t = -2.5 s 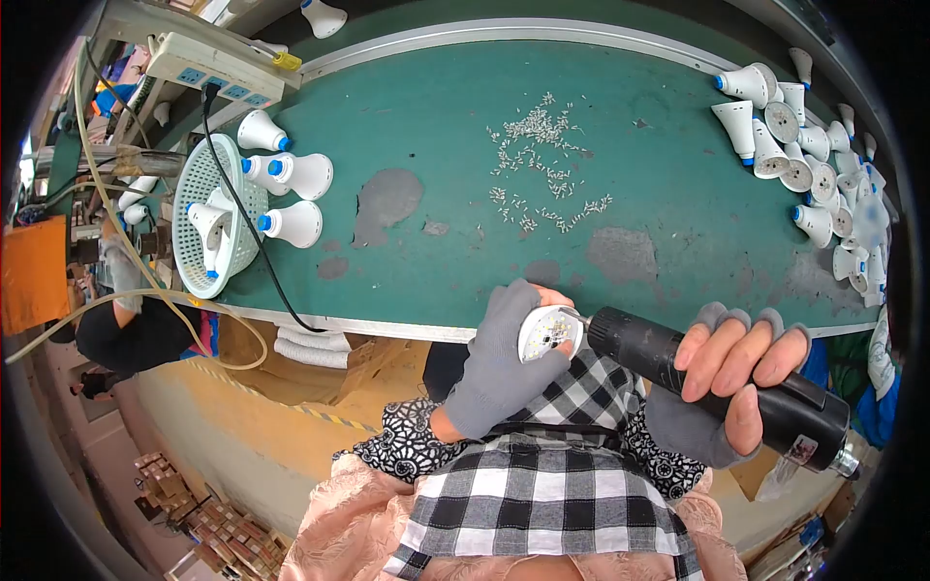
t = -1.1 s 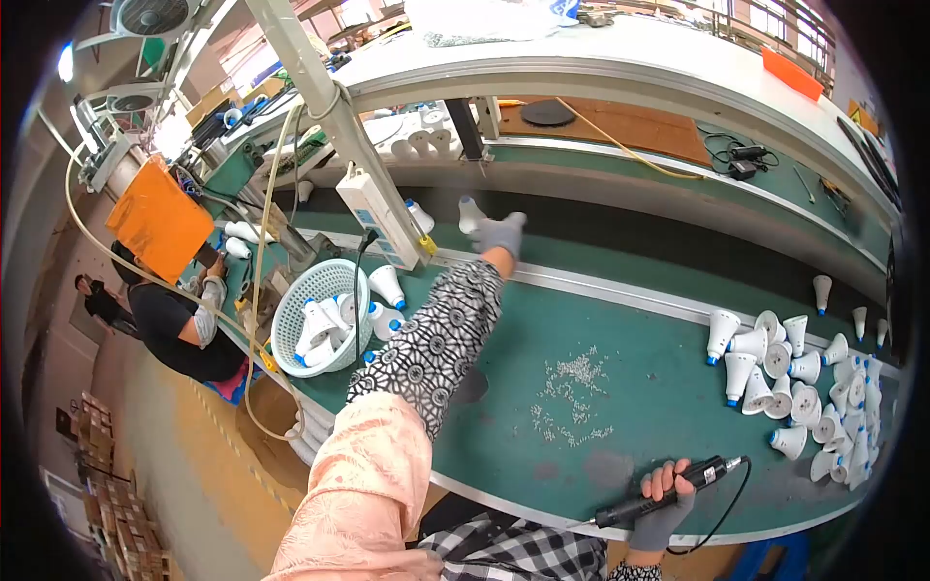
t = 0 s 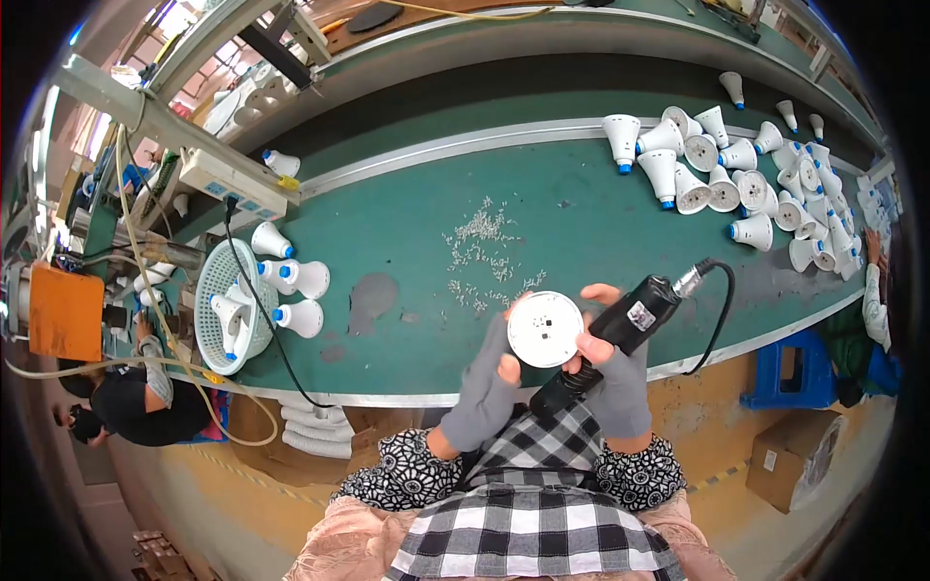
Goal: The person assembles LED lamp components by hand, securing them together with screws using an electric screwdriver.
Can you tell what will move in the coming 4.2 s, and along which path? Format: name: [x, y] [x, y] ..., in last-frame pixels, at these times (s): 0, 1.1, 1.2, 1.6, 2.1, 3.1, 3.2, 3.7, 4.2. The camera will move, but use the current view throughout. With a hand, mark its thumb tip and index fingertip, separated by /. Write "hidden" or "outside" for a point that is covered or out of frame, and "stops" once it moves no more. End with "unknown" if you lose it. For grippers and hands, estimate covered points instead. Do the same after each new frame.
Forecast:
black electric screwdriver: [610, 343] [594, 310] [588, 299] [560, 279] [558, 273] [612, 312] [613, 313] [618, 315] [661, 319]
white LED lamp housing: [545, 330] [434, 369] [440, 371] [445, 370] [443, 367] [476, 381] [478, 381] [483, 384] [505, 381]
left hand: [519, 352]/[521, 306] [448, 369]/[450, 347] [456, 373]/[457, 352] [462, 371]/[462, 350] [462, 368]/[461, 346] [494, 387]/[499, 350] [495, 387]/[500, 350] [496, 389]/[505, 351] [520, 390]/[517, 357]
right hand: [583, 338]/[585, 292] [617, 284]/[627, 265] [606, 271]/[616, 254] [575, 248]/[581, 238] [571, 241]/[574, 236] [660, 263]/[655, 270] [661, 264]/[656, 270] [664, 273]/[660, 261] [642, 300]/[652, 285]

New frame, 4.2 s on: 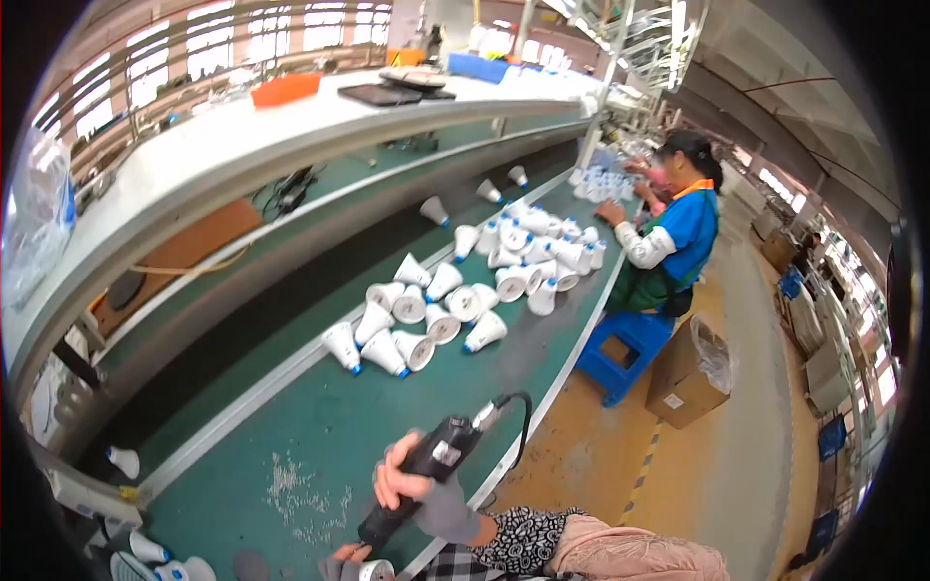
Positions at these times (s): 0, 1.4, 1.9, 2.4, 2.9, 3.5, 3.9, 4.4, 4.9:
black electric screwdriver: [420, 476] [474, 515] [454, 551] [444, 556] [442, 559] [569, 412] [404, 531] [386, 527] [339, 483]
white LED lamp housing: [376, 571] outside outside outside outside outside [359, 552] [318, 565] outside
left hand: [391, 570]/[369, 552] outside/[362, 567] [381, 578]/[359, 566] [381, 577]/[359, 567] [389, 577]/[366, 567] outside/[326, 566] [291, 529]/[337, 533] [311, 571]/[307, 545] outside/[326, 573]
right hand: [396, 477]/[399, 461] [492, 483]/[480, 469] [473, 539]/[476, 508] [460, 556]/[468, 518] [446, 564]/[466, 530] [602, 389]/[595, 378] [383, 553]/[362, 526] [366, 563]/[349, 534] [331, 459]/[332, 446]

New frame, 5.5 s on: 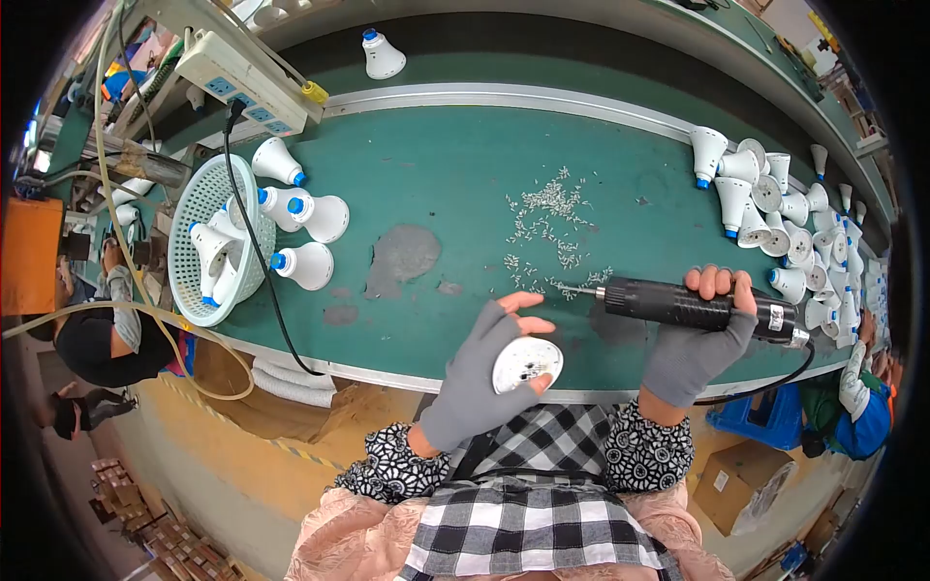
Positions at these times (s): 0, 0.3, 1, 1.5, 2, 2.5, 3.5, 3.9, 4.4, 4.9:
black electric screwdriver: [695, 308] [708, 341] [715, 356] [730, 374] [730, 409] [728, 409] [737, 403] [692, 343] [660, 348] [747, 436]
white LED lamp housing: [526, 366] [554, 390] [560, 400] [555, 411] [548, 389] [556, 391] [570, 374] [607, 353] [584, 363] [551, 362]
left hand: [544, 380]/[548, 332] [566, 402]/[584, 355] [566, 405]/[593, 365] [559, 414]/[589, 380] [571, 407]/[569, 366] [573, 394]/[575, 360] [584, 359]/[589, 334] [618, 331]/[622, 297] [605, 338]/[601, 310] [564, 343]/[565, 322]
right hand: [746, 284]/[735, 284] [764, 314]/[755, 310] [769, 330]/[764, 324] [780, 365]/[781, 338] [788, 407]/[790, 377] [782, 416]/[789, 389] [761, 385]/[774, 369] [643, 340]/[654, 304] [625, 343]/[623, 323] [802, 445]/[803, 411]

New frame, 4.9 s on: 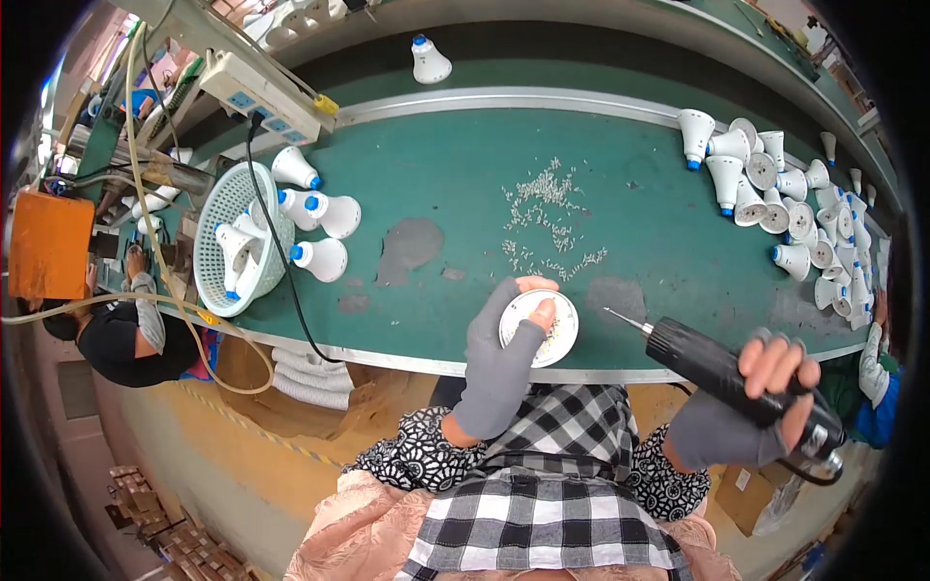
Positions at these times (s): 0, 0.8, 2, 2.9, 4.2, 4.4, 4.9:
black electric screwdriver: [741, 392] [713, 416] [735, 411] [677, 299] [670, 284] [674, 291] [681, 302]
white LED lamp housing: [538, 327] [554, 337] [569, 336] [445, 301] [515, 334] [519, 339] [521, 341]
left hand: [548, 307]/[550, 290] [563, 319]/[561, 304] [577, 321]/[575, 306] [454, 295]/[461, 276] [541, 342]/[544, 294] [547, 347]/[548, 298] [537, 341]/[545, 303]
right hand: [803, 398]/[800, 361] [771, 471]/[781, 422] [783, 451]/[793, 407] [709, 277]/[713, 258] [727, 250]/[717, 249] [730, 257]/[719, 254] [745, 274]/[735, 264]

